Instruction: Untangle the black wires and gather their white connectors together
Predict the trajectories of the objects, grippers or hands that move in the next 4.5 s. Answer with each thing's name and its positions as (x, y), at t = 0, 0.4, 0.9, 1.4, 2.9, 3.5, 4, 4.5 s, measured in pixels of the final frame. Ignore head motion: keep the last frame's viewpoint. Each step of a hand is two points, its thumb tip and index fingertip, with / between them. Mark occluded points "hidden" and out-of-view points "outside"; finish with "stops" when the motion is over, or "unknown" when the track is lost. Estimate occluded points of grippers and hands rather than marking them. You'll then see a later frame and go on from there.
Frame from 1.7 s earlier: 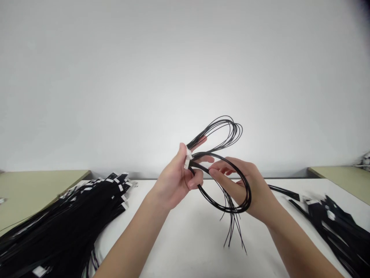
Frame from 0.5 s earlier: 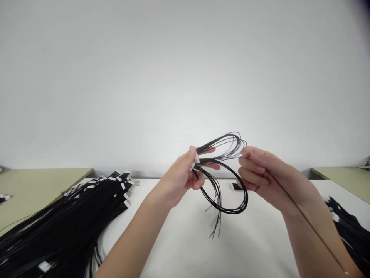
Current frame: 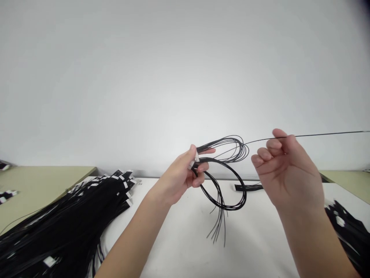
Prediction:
looped black wire bundle with white connectors: (219, 162) (218, 165) (220, 167) (220, 168) (222, 169) (223, 172) (224, 173) (220, 156)
left hand: (197, 144)/(216, 152) (199, 146)/(216, 157) (198, 149)/(218, 160) (200, 149)/(220, 162) (202, 151)/(221, 162) (204, 152)/(223, 163) (205, 153)/(226, 163) (186, 140)/(208, 142)
right hand: (285, 136)/(278, 134) (284, 141)/(284, 136) (238, 168)/(236, 171) (237, 167)/(237, 173) (236, 169)/(236, 175) (234, 168)/(232, 172) (234, 167)/(233, 170) (246, 155)/(243, 159)

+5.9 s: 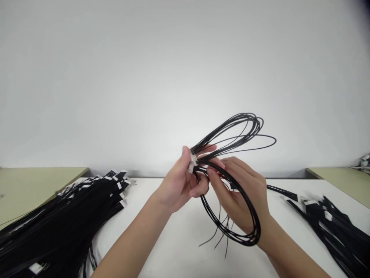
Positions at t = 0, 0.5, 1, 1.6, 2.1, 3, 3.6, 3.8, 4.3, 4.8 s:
looped black wire bundle with white connectors: (223, 168) (222, 162) (218, 162) (215, 165) (217, 169) (216, 171) (221, 176) (220, 171) (215, 151) (217, 155)
left hand: (188, 145)/(216, 150) (191, 144)/(215, 148) (194, 145)/(210, 157) (193, 146)/(210, 159) (193, 146)/(212, 161) (197, 150)/(218, 164) (204, 154)/(219, 178) (199, 149)/(219, 163) (183, 140)/(203, 141) (188, 143)/(209, 143)
right hand: (215, 172)/(211, 174) (214, 175)/(213, 175) (272, 145)/(259, 144) (257, 162)/(258, 151) (240, 167)/(238, 171) (236, 166)/(235, 168) (226, 165)/(223, 168) (234, 161)/(233, 155) (216, 167)/(215, 167) (213, 168)/(207, 166)

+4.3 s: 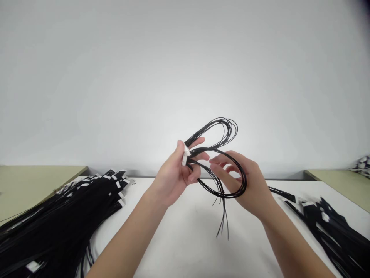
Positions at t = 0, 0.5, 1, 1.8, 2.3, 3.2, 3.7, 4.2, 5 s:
looped black wire bundle with white connectors: (214, 151) (216, 155) (215, 158) (217, 162) (216, 167) (216, 171) (217, 172) (217, 161) (224, 170)
left hand: (183, 140)/(202, 141) (187, 143)/(208, 143) (190, 143)/(209, 147) (192, 144)/(212, 153) (198, 150)/(218, 164) (200, 151)/(212, 175) (200, 152)/(212, 176) (188, 142)/(211, 145) (191, 145)/(222, 152)
right hand: (215, 166)/(213, 167) (211, 168)/(206, 166) (252, 152)/(249, 157) (301, 149)/(299, 145) (227, 171)/(221, 174) (226, 167)/(222, 168) (228, 167)/(223, 171) (266, 155)/(266, 151) (211, 173)/(212, 184)

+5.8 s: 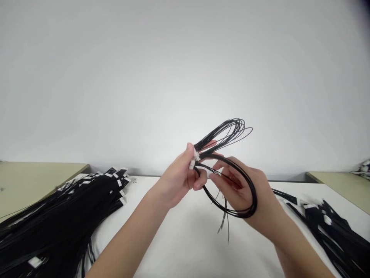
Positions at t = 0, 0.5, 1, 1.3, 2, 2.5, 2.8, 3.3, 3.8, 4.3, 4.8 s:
looped black wire bundle with white connectors: (220, 158) (220, 165) (218, 166) (219, 169) (219, 170) (220, 173) (220, 172) (220, 174) stops
left hand: (193, 143)/(214, 145) (198, 146)/(217, 154) (196, 147)/(214, 157) (197, 148)/(216, 158) (200, 151)/(218, 163) (202, 153)/(220, 167) (202, 153)/(219, 169) (208, 156)/(220, 174) (207, 157)/(221, 175) (207, 157)/(220, 175) (207, 155)/(213, 175)
right hand: (216, 176)/(216, 174) (309, 141)/(298, 141) (261, 167)/(268, 160) (235, 171)/(235, 174) (235, 169)/(233, 172) (233, 167)/(231, 170) (232, 168)/(229, 170) (231, 170)/(229, 174) stops

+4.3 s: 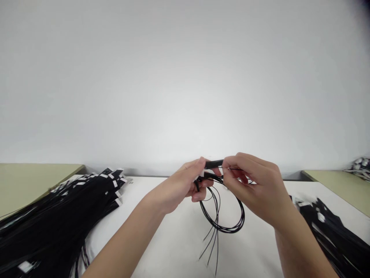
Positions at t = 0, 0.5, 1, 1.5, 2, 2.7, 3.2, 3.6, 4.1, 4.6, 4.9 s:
looped black wire bundle with white connectors: (220, 178) (219, 178) (219, 161) (218, 156) (220, 160) (221, 165) (221, 168) (221, 171) (222, 173) stops
left hand: (206, 158)/(219, 177) (206, 156)/(212, 177) (191, 146)/(207, 158) (187, 144)/(206, 152) (195, 148)/(211, 158) (199, 149)/(213, 163) (202, 151)/(218, 164) (203, 153)/(221, 168) (203, 153)/(221, 168) (205, 155)/(222, 176) (206, 156)/(222, 178)
right hand: (229, 172)/(228, 177) (227, 171)/(226, 176) (262, 153)/(262, 145) (212, 173)/(209, 174) (224, 167)/(225, 163) (282, 141)/(269, 139) (287, 149)/(294, 141) (240, 175)/(238, 179) (243, 175)/(241, 182) (230, 173)/(227, 173) (227, 171)/(223, 172)

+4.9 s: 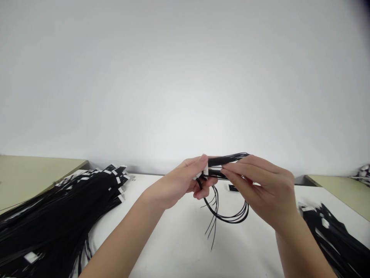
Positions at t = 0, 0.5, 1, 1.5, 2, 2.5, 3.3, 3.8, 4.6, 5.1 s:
looped black wire bundle with white connectors: (223, 175) (222, 157) (230, 170) (229, 167) (225, 162) (222, 166) (221, 170) (222, 172) (224, 175) (225, 176)
left hand: (209, 156)/(224, 178) (190, 141)/(212, 139) (195, 146)/(226, 149) (195, 146)/(221, 147) (196, 144)/(220, 146) (199, 147)/(217, 161) (202, 148)/(224, 163) (204, 150)/(226, 168) (213, 156)/(230, 173) (214, 160)/(231, 175)
right hand: (230, 171)/(226, 172) (230, 160)/(229, 158) (214, 173)/(215, 186) (218, 174)/(216, 177) (277, 164)/(270, 175) (322, 146)/(308, 143) (238, 177)/(235, 179) (237, 173)/(233, 176) (232, 169)/(231, 175) (232, 171)/(232, 177)

